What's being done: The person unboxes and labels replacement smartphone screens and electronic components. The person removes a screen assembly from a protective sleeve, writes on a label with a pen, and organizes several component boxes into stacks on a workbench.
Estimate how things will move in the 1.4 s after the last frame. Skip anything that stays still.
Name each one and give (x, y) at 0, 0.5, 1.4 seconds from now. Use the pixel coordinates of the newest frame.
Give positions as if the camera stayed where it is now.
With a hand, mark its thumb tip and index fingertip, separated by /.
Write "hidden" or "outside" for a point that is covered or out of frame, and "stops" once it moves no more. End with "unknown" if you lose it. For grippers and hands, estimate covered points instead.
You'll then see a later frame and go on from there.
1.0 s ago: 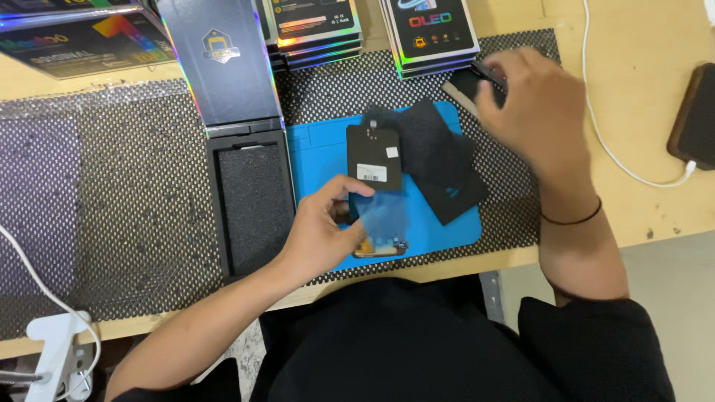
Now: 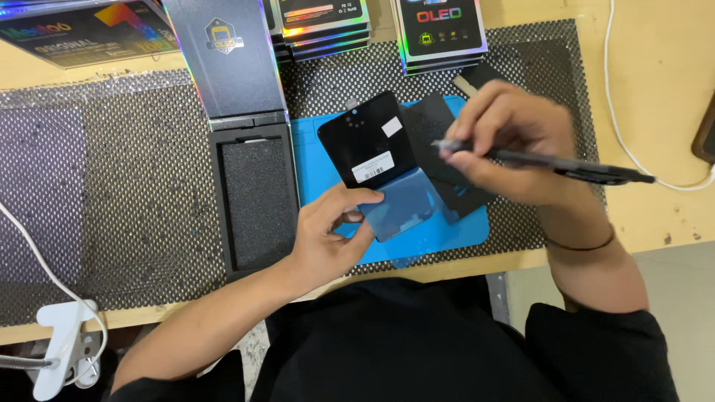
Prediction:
phone screen assembly with blue film: (378, 168) (371, 185) (370, 194)
black pen: (544, 163) (442, 160) (422, 171)
left hand: (377, 217)/(378, 198) (369, 213)/(375, 193) (352, 222)/(361, 222)
right hand: (454, 151)/(482, 153) (384, 171)/(390, 163) (369, 168)/(387, 176)

